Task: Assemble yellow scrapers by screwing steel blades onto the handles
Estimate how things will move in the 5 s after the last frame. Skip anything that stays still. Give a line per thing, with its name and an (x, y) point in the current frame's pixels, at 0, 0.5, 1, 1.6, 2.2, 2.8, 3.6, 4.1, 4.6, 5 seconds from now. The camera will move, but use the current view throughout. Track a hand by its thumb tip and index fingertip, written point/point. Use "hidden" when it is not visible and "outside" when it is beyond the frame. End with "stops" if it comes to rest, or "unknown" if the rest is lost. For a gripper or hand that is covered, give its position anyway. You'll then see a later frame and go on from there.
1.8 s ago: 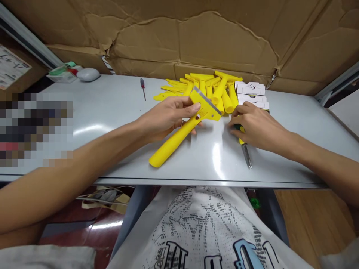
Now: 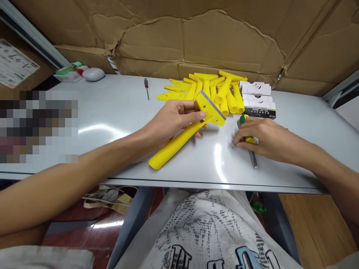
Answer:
yellow scraper handle: (187, 134) (189, 137) (195, 151) (194, 150) (197, 136) (194, 141) (196, 135) (198, 137) (199, 139) (200, 136)
steel scraper blade: (214, 105) (217, 109) (227, 121) (229, 116) hidden hidden hidden hidden hidden hidden
left hand: (212, 115)/(211, 116) (218, 118)/(212, 124) (229, 134)/(220, 141) (225, 134)/(222, 140) (184, 110)/(173, 110) (170, 124)/(164, 123) (220, 137)/(217, 143) (215, 142)/(219, 147) (216, 144)/(223, 153) (217, 143)/(222, 143)
right hand: (237, 142)/(234, 146) (231, 142)/(230, 145) (226, 133)/(226, 132) (221, 129)/(227, 124) (229, 141)/(232, 147) (226, 147)/(234, 157) (228, 145)/(231, 158) (227, 143)/(229, 156) (228, 141)/(229, 153) (228, 142)/(231, 153)

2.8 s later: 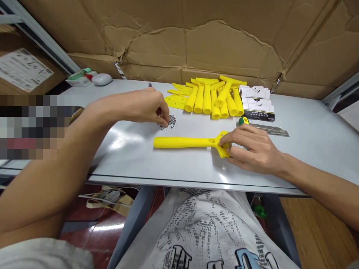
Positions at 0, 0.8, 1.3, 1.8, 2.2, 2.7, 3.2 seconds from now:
yellow scraper handle: (195, 142) (197, 136) (198, 138) (200, 140) (200, 137) (199, 138) (196, 136)
steel scraper blade: hidden hidden hidden hidden hidden (229, 134) (227, 125)
green and yellow screwdriver: (244, 123) (244, 123) (244, 123) (244, 123) (244, 123) (244, 123) (246, 136)
left hand: (172, 126)/(166, 125) (219, 138)/(216, 144) (214, 143)/(219, 148) (215, 145)/(222, 154) (217, 144)/(221, 143) (219, 139)/(223, 138) (221, 130)/(218, 130)
right hand: (225, 148)/(233, 158) (227, 146)/(230, 158) (226, 143)/(228, 156) (227, 142)/(228, 154) (227, 143)/(230, 153) (221, 139)/(234, 133) (239, 137)/(238, 120)

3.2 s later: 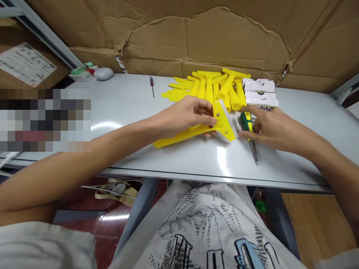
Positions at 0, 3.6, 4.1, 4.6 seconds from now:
yellow scraper handle: (197, 130) (217, 138) (215, 138) (216, 135)
steel scraper blade: (229, 119) (242, 130) stops
green and yellow screwdriver: (249, 131) (275, 107) (271, 109) hidden
left hand: (223, 124)/(220, 125) (239, 134)/(229, 133) (236, 131)/(231, 131) (237, 130)/(229, 126)
right hand: (241, 132)/(240, 114) (299, 115)/(314, 103) (266, 134)/(309, 88) unknown

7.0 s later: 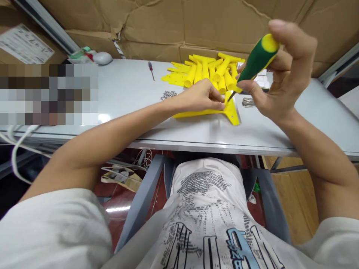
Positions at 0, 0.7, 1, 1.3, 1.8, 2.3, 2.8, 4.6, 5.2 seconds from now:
steel scraper blade: (237, 109) (233, 116) (235, 117) (234, 116) (234, 116) (233, 111) (234, 114) (233, 112) (227, 126)
green and yellow screwdriver: (254, 65) (275, 51) (288, 51) (277, 57) (265, 63) (264, 63) hidden (259, 62) (248, 73)
left hand: (221, 108)/(221, 106) (212, 113)/(215, 105) (206, 111)/(208, 105) (205, 111)/(202, 103) (209, 115)/(207, 106) (208, 113)/(205, 106) (211, 111)/(212, 107) (212, 112)/(213, 110) (209, 110)/(218, 111)
right hand: (235, 95)/(274, 26) (269, 49)/(297, 20) (280, 44)/(303, 35) (270, 52)/(289, 45) (256, 64)/(280, 41) (252, 67)/(277, 44) unknown

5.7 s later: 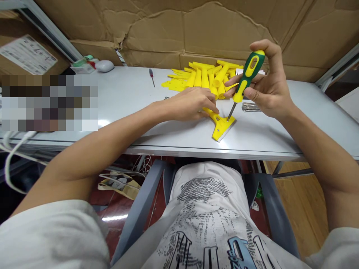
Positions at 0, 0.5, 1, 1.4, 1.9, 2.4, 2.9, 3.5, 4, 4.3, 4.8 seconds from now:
yellow scraper handle: (210, 114) (212, 114) (212, 114) (214, 116) (215, 117) (216, 117) (214, 116) (221, 121) (224, 121) (219, 123) (187, 92)
steel scraper blade: (228, 131) (230, 131) (231, 130) (235, 124) (235, 120) (239, 119) (240, 125) (238, 122) (240, 123) (237, 126) (210, 62)
green and yellow screwdriver: (247, 79) (249, 82) (249, 81) (250, 75) (250, 76) (249, 74) (249, 77) (250, 76) (248, 71) (278, 52) (232, 108)
left hand: (211, 115)/(218, 116) (212, 116)/(219, 116) (213, 116)/(219, 116) (214, 119)/(217, 117) (218, 120)/(213, 119) (220, 121)/(218, 119) (219, 123)/(224, 119) (221, 125)/(216, 123) (221, 122)/(229, 118) (215, 125)/(227, 121) (210, 82)/(207, 86)
right hand: (242, 97)/(252, 49) (245, 104)/(247, 56) (244, 104)/(250, 57) (242, 94)/(254, 48) (237, 86)/(256, 46) (235, 85)/(251, 36) (242, 92)/(249, 44) (240, 89)/(257, 40) (237, 88)/(252, 38) (260, 72)/(290, 4) (229, 114)/(219, 100)

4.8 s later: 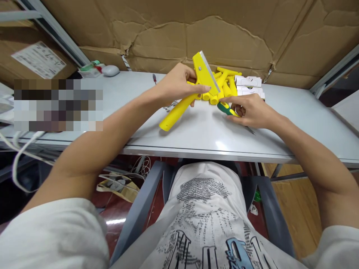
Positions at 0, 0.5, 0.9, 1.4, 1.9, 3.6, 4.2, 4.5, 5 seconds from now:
yellow scraper handle: (189, 97) (189, 99) (191, 101) (194, 92) (184, 64) (211, 59) (215, 59) (222, 69) (240, 113)
steel scraper blade: (210, 71) (208, 70) (209, 72) (209, 61) (182, 20) (186, 34) (186, 32) (196, 44) (222, 78)
black and white packaging card: (251, 91) (251, 91) (251, 91) (251, 94) (278, 62) hidden (257, 65) (249, 75) (242, 90)
left hand: (210, 89)/(208, 92) (213, 68)/(208, 90) (210, 59)/(209, 91) (215, 54)/(207, 76) (189, 22)/(179, 47) (198, 51)/(185, 65) (200, 48)/(185, 66) (207, 57)/(194, 70) (231, 87)/(216, 97)
right hand: (228, 118)/(219, 104) (227, 119)/(220, 110) (244, 99)/(245, 90) (248, 100)/(248, 94) (266, 68)/(280, 79) unknown

